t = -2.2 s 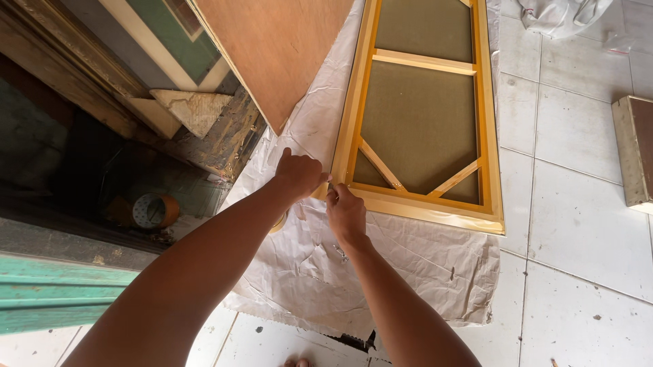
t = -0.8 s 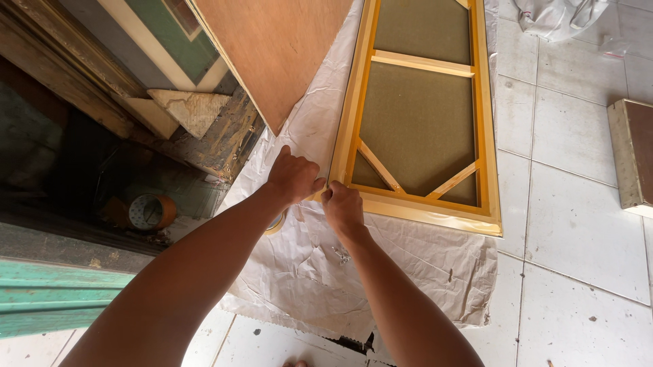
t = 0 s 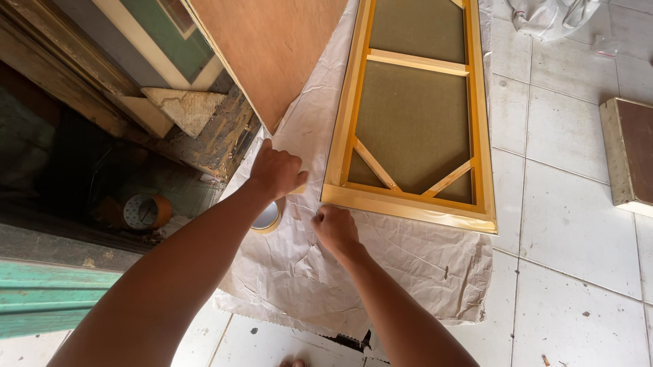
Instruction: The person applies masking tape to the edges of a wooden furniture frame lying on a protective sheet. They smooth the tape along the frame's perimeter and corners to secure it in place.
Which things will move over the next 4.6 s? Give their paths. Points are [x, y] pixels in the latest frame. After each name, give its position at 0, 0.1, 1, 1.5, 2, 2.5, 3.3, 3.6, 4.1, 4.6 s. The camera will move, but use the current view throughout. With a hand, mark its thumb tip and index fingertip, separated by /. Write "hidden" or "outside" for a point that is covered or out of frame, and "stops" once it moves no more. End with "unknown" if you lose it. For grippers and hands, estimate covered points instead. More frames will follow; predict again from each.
tan tape roll with pink core: [287, 181] [261, 177] [247, 185] stops
left hand: [308, 179]/[293, 181] [295, 186]/[285, 183] [321, 208]/[325, 197] [330, 209]/[325, 199] [330, 209]/[326, 195] [329, 209]/[328, 197] [325, 200]/[326, 202] [324, 205]/[327, 201] [328, 200]/[325, 193] [325, 200]/[330, 189]
right hand: [318, 224]/[319, 231] [318, 230]/[323, 236] [335, 201]/[343, 199] [334, 199]/[342, 196] [331, 193]/[343, 192] [326, 198]/[342, 192] [334, 196]/[341, 193] [336, 195]/[341, 193] [334, 197]/[339, 193] [326, 198]/[339, 189]

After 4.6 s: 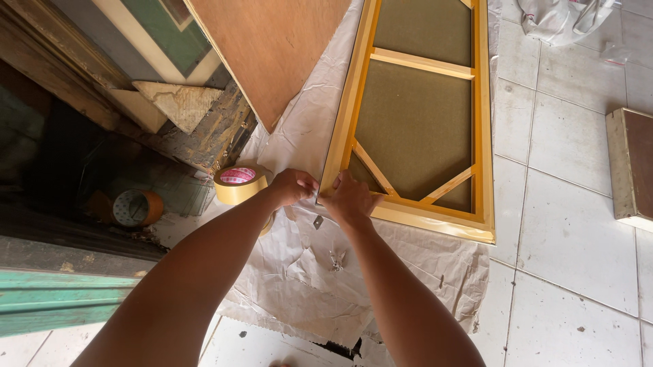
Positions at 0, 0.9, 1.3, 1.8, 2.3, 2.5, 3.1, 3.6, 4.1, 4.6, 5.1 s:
left hand: [321, 202]/[327, 191] [327, 240]/[339, 206] [365, 253]/[381, 221] [380, 254]/[396, 217] [353, 234]/[364, 200] [332, 230]/[341, 196] [386, 249]/[398, 213] [382, 247]/[400, 216] [386, 247]/[406, 215] [386, 246]/[406, 215] [380, 243]/[398, 213]
right hand: [322, 200]/[336, 191] [345, 245]/[339, 219] [442, 258]/[447, 240] [433, 247]/[452, 220] [343, 268]/[337, 248] [352, 255]/[345, 251] [476, 240]/[479, 222] [523, 246]/[519, 241] [500, 230]/[497, 224] [493, 236]/[493, 233] [475, 251]/[475, 240]

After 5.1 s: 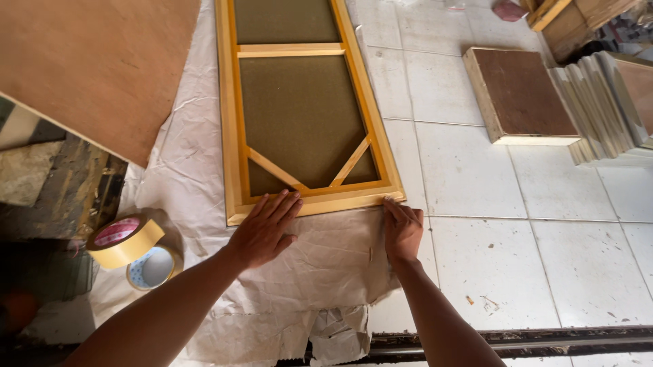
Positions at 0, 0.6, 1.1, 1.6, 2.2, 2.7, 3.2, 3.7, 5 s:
left hand: [300, 242]/[307, 207] [272, 244]/[282, 209] [229, 238]/[210, 202] [226, 255]/[237, 229] [222, 249]/[235, 228] [245, 255]/[256, 231] [275, 248]/[285, 216] [271, 250]/[280, 213] [239, 257]/[233, 252]
right hand: [389, 215]/[385, 205] [375, 207]/[370, 203] [246, 217]/[244, 223] [291, 219]/[284, 222] [262, 225]/[260, 229] [301, 222]/[299, 223] [340, 218]/[333, 216] [420, 202]/[414, 204] [286, 211]/[281, 213]

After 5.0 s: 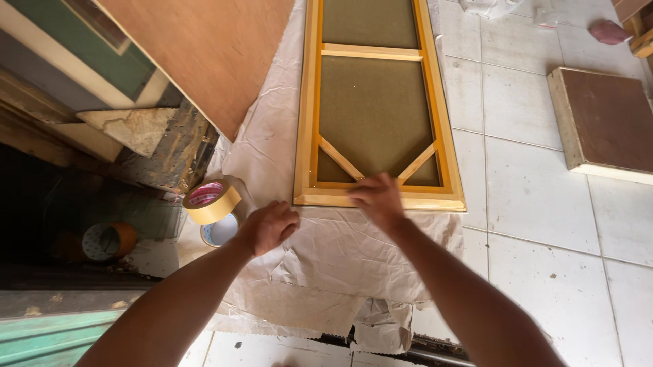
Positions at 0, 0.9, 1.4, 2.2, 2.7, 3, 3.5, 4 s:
tan tape roll with pink core: [211, 201] [211, 201] [212, 196] [256, 169] [258, 166] [274, 165] [267, 165] [265, 155]
tan tape roll with blue-white core: [220, 228] [220, 228] [220, 228] [278, 183] [281, 178] [295, 177] [288, 179] [288, 168]
small metal blade: [296, 221] [296, 221] [296, 221] [296, 221] [296, 221] [299, 233] [312, 234] hidden
left hand: [299, 234]/[295, 229] [298, 238]/[304, 208] [252, 204]/[219, 188] [284, 183]/[274, 167] [296, 169]/[275, 160] [313, 173]/[292, 161] [302, 174]/[283, 165] [301, 162]/[282, 153]
right hand: [349, 201]/[345, 201] [426, 218]/[425, 218] [276, 232]/[274, 226] [312, 188]/[319, 187] [287, 255]/[297, 238] [301, 247]/[296, 227] [309, 244]/[316, 243] [323, 162]/[332, 177]

